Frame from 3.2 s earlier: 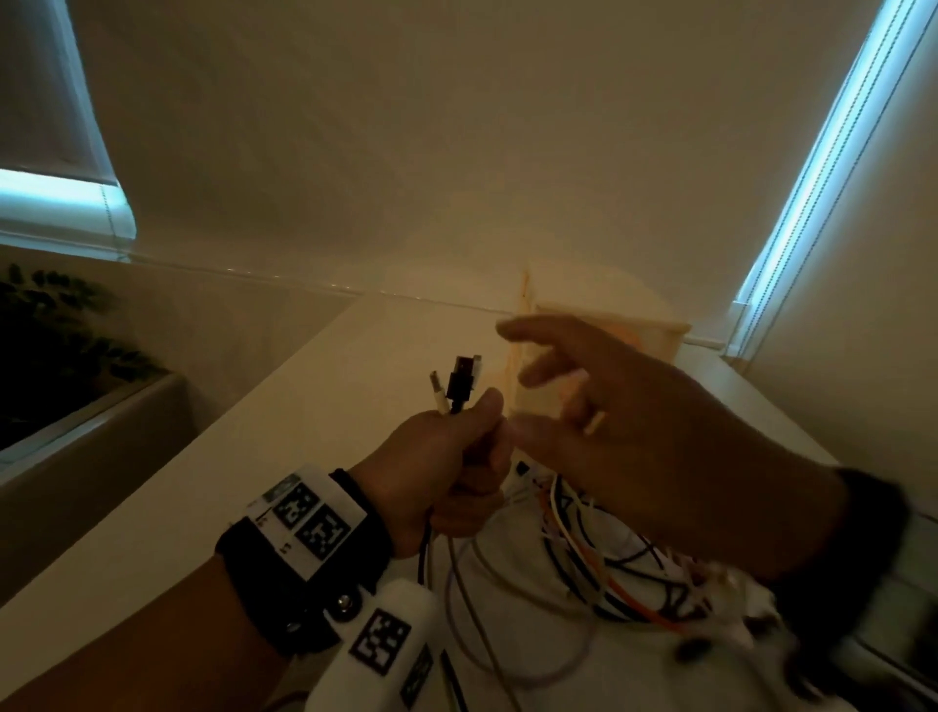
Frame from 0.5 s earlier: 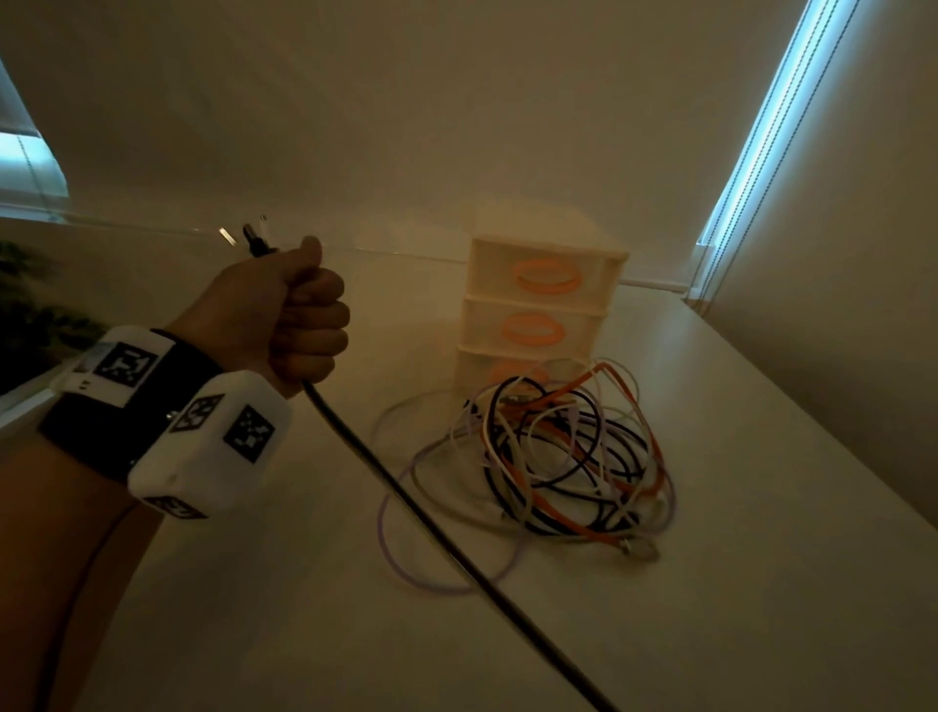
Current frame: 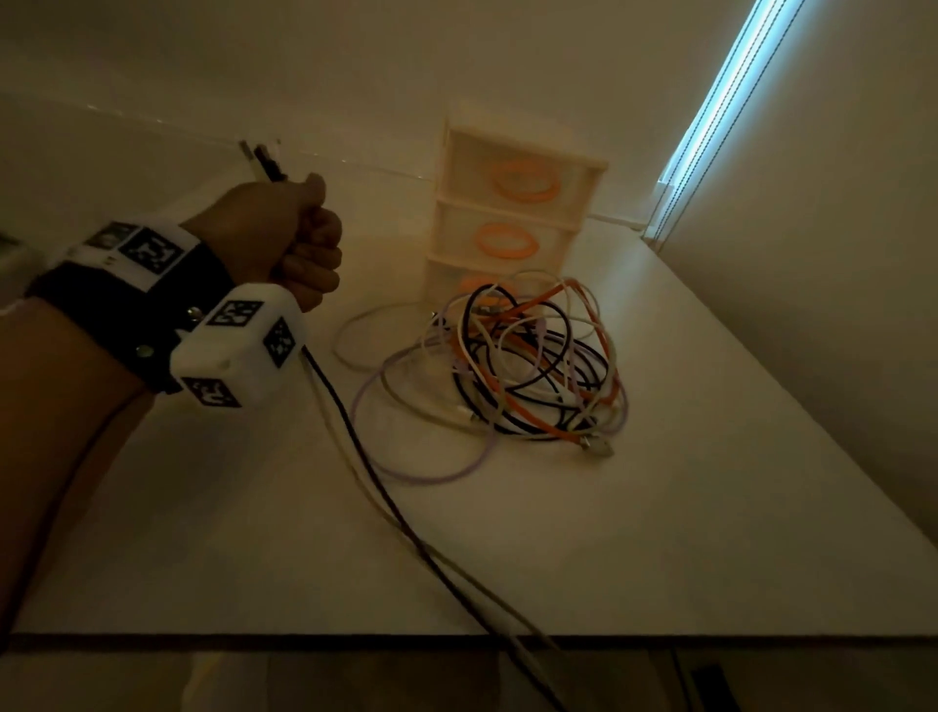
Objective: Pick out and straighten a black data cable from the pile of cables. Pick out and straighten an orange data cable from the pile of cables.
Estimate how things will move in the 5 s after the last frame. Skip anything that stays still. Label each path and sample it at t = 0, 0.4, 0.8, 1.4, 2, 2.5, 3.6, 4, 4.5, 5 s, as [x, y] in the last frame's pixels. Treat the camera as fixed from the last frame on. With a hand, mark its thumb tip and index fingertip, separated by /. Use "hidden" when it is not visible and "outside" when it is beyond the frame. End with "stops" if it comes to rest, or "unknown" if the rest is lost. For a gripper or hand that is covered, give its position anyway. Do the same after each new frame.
bunch of black and white cables: [359, 448] [352, 454] [325, 429] [319, 412] [324, 411] [323, 418] [331, 369] stops
left hand: [325, 166]/[306, 227] [346, 208]/[336, 266] [363, 220]/[343, 272] [352, 221]/[334, 276] [351, 217]/[335, 271] [355, 218]/[337, 275] [400, 231]/[415, 308] [424, 263]/[444, 321] [422, 263]/[437, 325] [421, 265]/[436, 328]

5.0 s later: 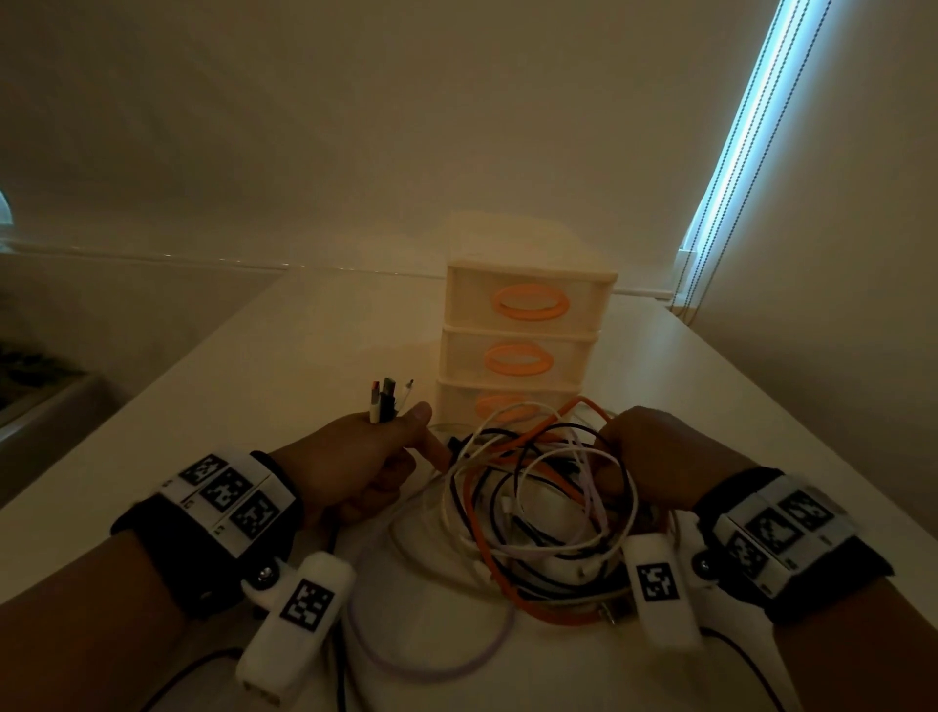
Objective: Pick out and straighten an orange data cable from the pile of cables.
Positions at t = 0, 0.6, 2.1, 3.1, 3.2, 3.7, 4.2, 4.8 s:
bunch of black and white cables: [331, 540] [334, 534] [359, 500] [356, 487] [353, 486] [358, 483] [397, 503] [356, 477]
black data cable: [572, 492] [665, 453] [446, 398] [427, 406] [425, 424] [452, 433] [459, 427] [427, 419]
tangled pile of cables: [539, 514] [515, 513] [515, 513] [515, 513] [515, 513] [531, 512] [520, 521] [485, 484]
left hand: [428, 405]/[450, 468] [424, 398]/[451, 463] [353, 341]/[372, 356] [363, 334]/[385, 356] [356, 335]/[376, 363] [355, 340]/[346, 354] [422, 377]/[429, 405] [336, 323]/[329, 332]
right hand: [594, 468]/[609, 483] [692, 338]/[658, 336] [477, 437]/[481, 402] [456, 399]/[442, 418] [454, 421]/[445, 444] [500, 424]/[495, 451] [456, 443]/[451, 425] [511, 495]/[560, 488]

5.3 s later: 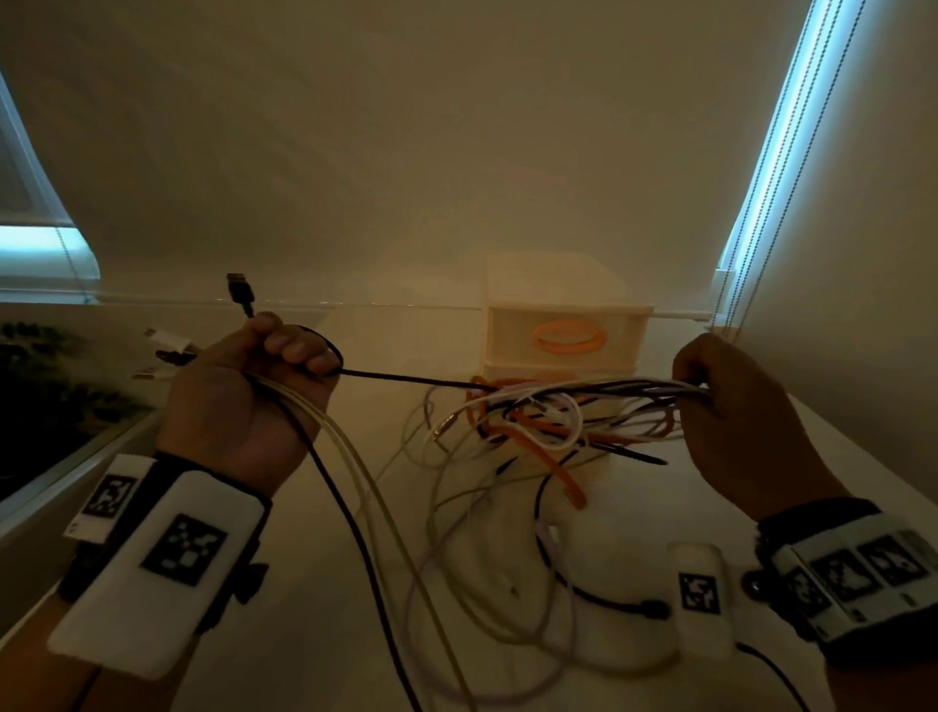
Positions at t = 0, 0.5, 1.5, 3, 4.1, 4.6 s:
bunch of black and white cables: [346, 492] [390, 504] [344, 498] [350, 493] [412, 500] [395, 499]
black data cable: [440, 382] [466, 463] [431, 433] [451, 404] [492, 421] [466, 444]
tangled pile of cables: [550, 426] [534, 518] [516, 488] [531, 472] [520, 474] [533, 498]
left hand: [285, 327]/[271, 329] [366, 362]/[365, 371] [292, 360]/[280, 359] [291, 312]/[273, 318] [397, 358]/[386, 358] [371, 350]/[359, 354]
right hand: [692, 403]/[676, 391] [592, 465]/[580, 464] [723, 384]/[702, 367] [613, 435]/[606, 433] [538, 413]/[569, 430] [591, 424]/[600, 413]

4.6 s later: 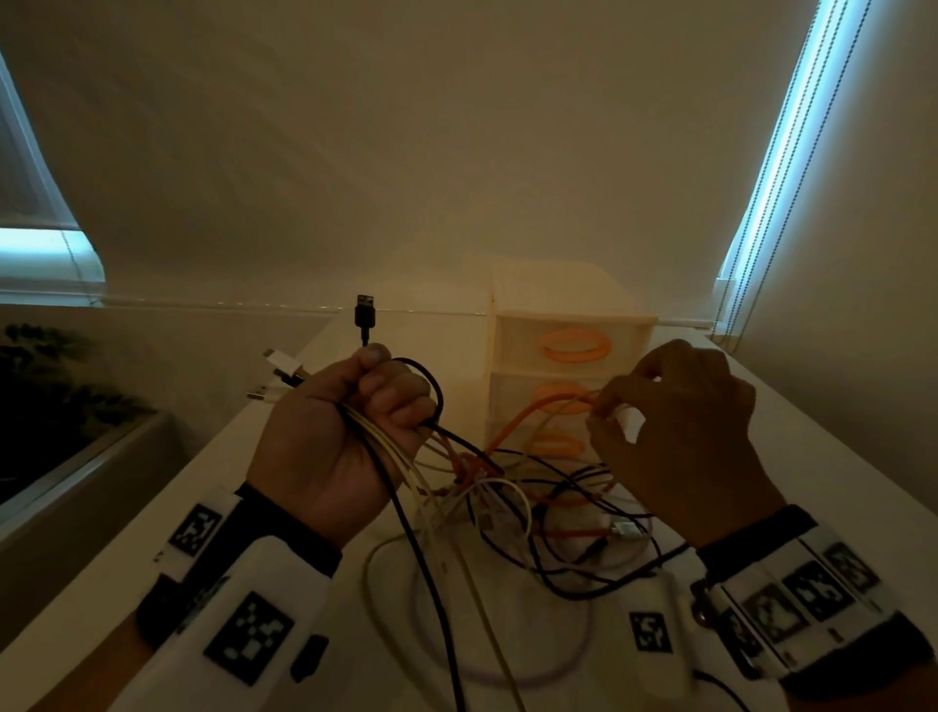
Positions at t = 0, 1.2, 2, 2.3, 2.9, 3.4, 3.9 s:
bunch of black and white cables: [406, 506] [334, 492] [402, 508] [457, 543] [445, 525] [386, 506] [384, 502]
black data cable: [476, 452] [457, 435] [484, 454] [511, 486] [497, 485] [468, 451] [460, 455]
tangled pile of cables: [542, 506] [590, 483] [613, 512] [651, 506] [602, 526] [588, 521] [575, 500]
left hand: [383, 359]/[371, 363] [290, 351]/[268, 362] [372, 359]/[363, 361] [499, 447]/[501, 482] [429, 400]/[424, 406] [337, 340]/[315, 359] [356, 356]/[339, 364]
right hand: [596, 433]/[606, 422] [564, 446]/[586, 444] [555, 462]/[566, 495] [555, 422]/[560, 446] [536, 513]/[525, 452] [567, 528]/[554, 457] [618, 467]/[615, 439]

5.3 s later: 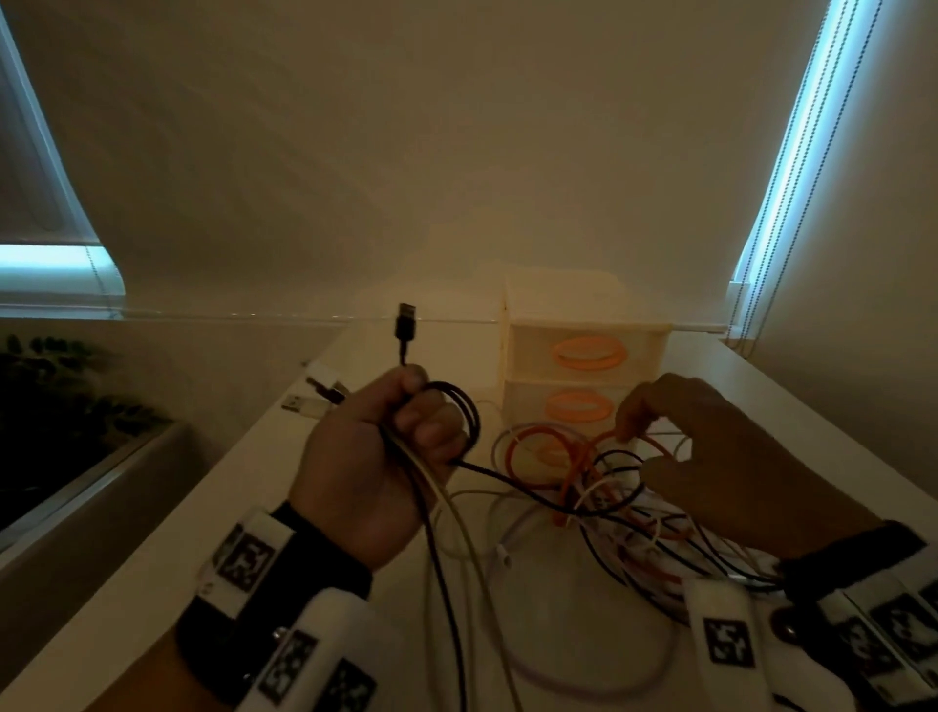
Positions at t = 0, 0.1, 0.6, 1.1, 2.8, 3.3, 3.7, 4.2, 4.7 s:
bunch of black and white cables: [435, 521] [463, 524] [422, 542] [463, 531] [460, 521] [422, 512] [436, 515] [456, 519] [449, 536]
black data cable: [498, 476] [523, 495] [519, 473] [521, 481] [516, 473] [500, 444] [446, 411] [513, 468] [524, 493]
tangled pile of cables: [616, 514] [619, 528] [625, 534] [628, 531] [613, 525] [595, 516] [609, 500] [609, 519] [619, 521]
left hand: [418, 378]/[409, 389] [450, 392]/[445, 407] [447, 406]/[443, 417] [448, 401]/[448, 414] [439, 386]/[438, 398] [377, 355]/[375, 365] unknown
right hand: [638, 471]/[617, 442] [589, 469]/[575, 442] [582, 443]/[577, 475] [531, 497]/[535, 531] [542, 503]/[529, 473] [569, 476]/[578, 509] [602, 453]/[601, 462] [586, 448]/[578, 447] [587, 440]/[598, 489]

